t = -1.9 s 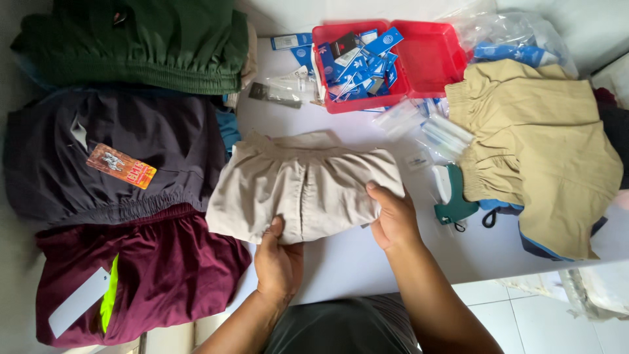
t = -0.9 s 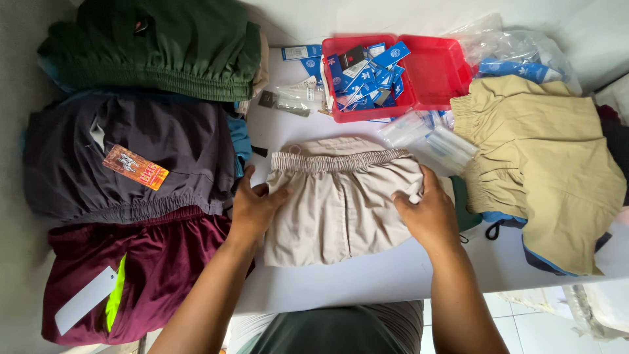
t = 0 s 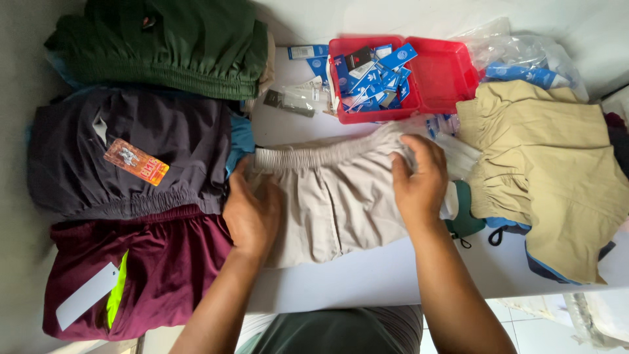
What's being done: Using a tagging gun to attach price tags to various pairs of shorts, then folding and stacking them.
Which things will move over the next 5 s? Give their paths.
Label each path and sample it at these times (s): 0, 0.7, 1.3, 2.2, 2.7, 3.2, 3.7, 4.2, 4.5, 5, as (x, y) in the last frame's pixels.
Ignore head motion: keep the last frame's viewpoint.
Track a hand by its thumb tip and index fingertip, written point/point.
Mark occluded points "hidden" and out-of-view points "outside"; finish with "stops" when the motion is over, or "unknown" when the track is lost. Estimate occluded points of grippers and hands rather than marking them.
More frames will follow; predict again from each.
light beige shorts: (332, 202) (330, 197) (328, 197) (323, 198) (323, 194) (318, 193) (322, 194) (325, 194) (325, 192) (324, 187)
gray Adidas hang tag: hidden hidden (373, 224) (400, 237) (365, 263) (365, 250) (367, 242) (372, 246) (368, 245) (355, 251)
left hand: (271, 189)/(248, 166) (338, 225)/(318, 220) (312, 210)/(311, 207) (308, 212)/(301, 197) (314, 212)/(303, 190) (306, 215)/(303, 189) (299, 218)/(306, 194) (319, 206)/(316, 199) (308, 201)/(300, 190) (315, 206)/(300, 191)
right hand: (396, 162)/(402, 147) (378, 228)/(380, 231) (376, 239)/(373, 212) (418, 246)/(411, 236) (345, 214)/(337, 203) (326, 208)/(333, 210) (343, 203)/(340, 201) (339, 210)/(338, 209) (341, 207)/(339, 207) (322, 205)/(321, 201)

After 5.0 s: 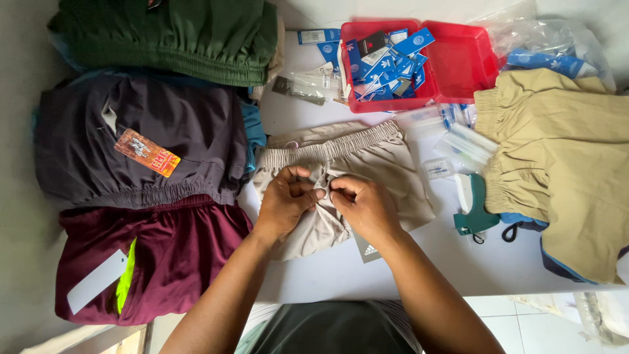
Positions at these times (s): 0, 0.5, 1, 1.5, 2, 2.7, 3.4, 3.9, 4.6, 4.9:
gray Adidas hang tag: (366, 245) (368, 241) (369, 225) (348, 208) (347, 212) (348, 205) (348, 207) (349, 207) (335, 188) (334, 187)
green tagging gun: (475, 206) (475, 206) (475, 206) (475, 206) (475, 206) (469, 201) (471, 203) (418, 202) (361, 216) (355, 214)
left hand: (324, 198)/(310, 182) (332, 198)/(329, 188) (323, 190)/(321, 190) (323, 190)/(325, 194) (326, 195)/(328, 193) (325, 196)/(326, 190) stops
right hand: (332, 197)/(332, 193) (336, 192)/(335, 189) (365, 207)/(363, 178) (341, 194)/(345, 176) (333, 193)/(337, 177) (478, 235)/(462, 201) (471, 222)/(480, 199) (426, 195)/(430, 180) (367, 223)/(362, 199) (360, 216)/(350, 198)

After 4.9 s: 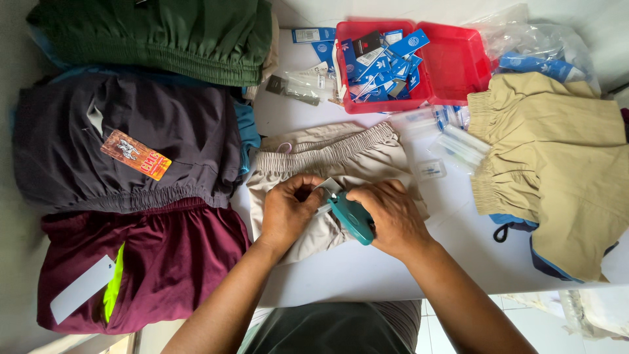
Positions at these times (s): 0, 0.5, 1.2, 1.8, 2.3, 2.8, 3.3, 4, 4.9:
green tagging gun: (352, 216) (348, 214) (346, 214) (347, 215) (350, 212) (354, 213) (361, 211) (360, 213) (366, 212)
left hand: (322, 199)/(325, 189) (325, 197)/(328, 188) (330, 200)/(328, 190) (324, 198)/(333, 193) (329, 202)/(330, 189) (339, 212)/(334, 188) (340, 215)/(329, 181) (333, 206)/(334, 193) (342, 209)/(340, 191)
right hand: (357, 218)/(347, 200) (357, 212)/(345, 196) (364, 206)/(349, 195) (362, 205)/(349, 198) (357, 204)/(355, 197) (349, 211)/(354, 200) (344, 218)/(355, 212) (341, 217)/(352, 214) (345, 211)/(354, 214)

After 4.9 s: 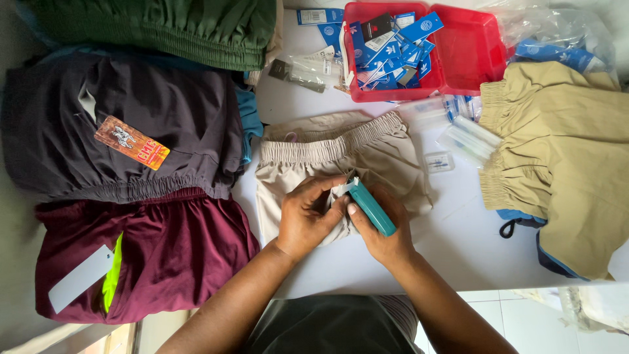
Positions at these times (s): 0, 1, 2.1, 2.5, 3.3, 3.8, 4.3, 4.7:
light beige shorts: (340, 172) (340, 172) (337, 186) (338, 184) (336, 192) (260, 250) (181, 238) (167, 243)
green tagging gun: (371, 206) (363, 207) (459, 166) (450, 164) (458, 175) stops
left hand: (347, 203)/(345, 185) (339, 202)/(344, 183) (296, 196)/(287, 178) (280, 183)/(262, 167) (283, 190)/(279, 187) (168, 242)/(172, 239) (47, 228)/(29, 227) (76, 261)/(47, 248)
right hand: (350, 205)/(359, 209) (346, 206)/(354, 211) (452, 188)/(474, 174) (442, 182)/(462, 164) (390, 175)/(397, 171) (319, 237)/(320, 209) (191, 234)/(214, 193) (154, 285)/(127, 269)

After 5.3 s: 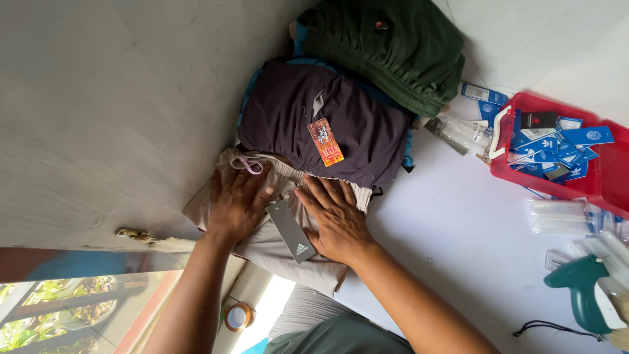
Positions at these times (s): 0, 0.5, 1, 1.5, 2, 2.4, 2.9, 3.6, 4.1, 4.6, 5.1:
khaki shorts: outside outside outside outside outside outside outside outside outside outside (600, 132)
left hand: (276, 196)/(271, 168) (275, 197)/(269, 170) (276, 193)/(277, 168) (437, 269)/(444, 264) (582, 344)/(586, 344) outside/(611, 353) outside outside outside outside (611, 27)/outside
right hand: (308, 234)/(297, 194) (278, 267)/(276, 224) (320, 275)/(325, 230) (569, 304)/(571, 296) outside outside outside outside outside outside outside

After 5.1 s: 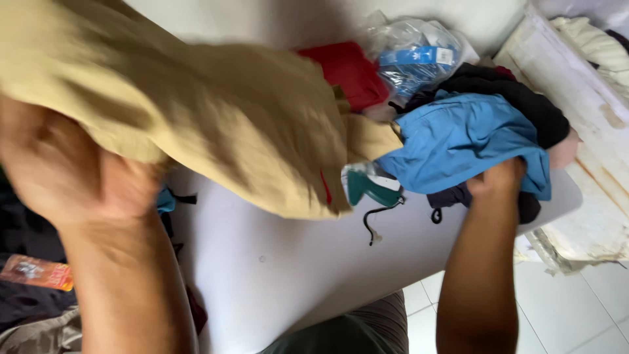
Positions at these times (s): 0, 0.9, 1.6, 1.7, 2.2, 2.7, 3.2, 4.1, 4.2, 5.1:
khaki shorts: (206, 113) (268, 186) (274, 188) (276, 187) (266, 191) (256, 214) (265, 214) (276, 226) (273, 224) (252, 158)
blue shorts: (467, 143) (370, 190) stops
left hand: (23, 78)/(61, 20) (211, 238)/(214, 231) (247, 271)/(237, 244) (248, 273)/(243, 249) (235, 251)/(231, 276) (159, 246)/(159, 242) (116, 205)/(59, 219) (208, 203)/(204, 206) (221, 211)/(210, 198) (172, 197)/(168, 177)
right hand: (473, 145)/(493, 119) (257, 255)/(258, 250) (255, 262)/(260, 253) (260, 247)/(263, 244) (244, 284)/(235, 231) (332, 169)/(339, 148) (324, 151)/(324, 82) (341, 150)/(347, 148) (335, 149)/(339, 136) (323, 123)/(327, 94)

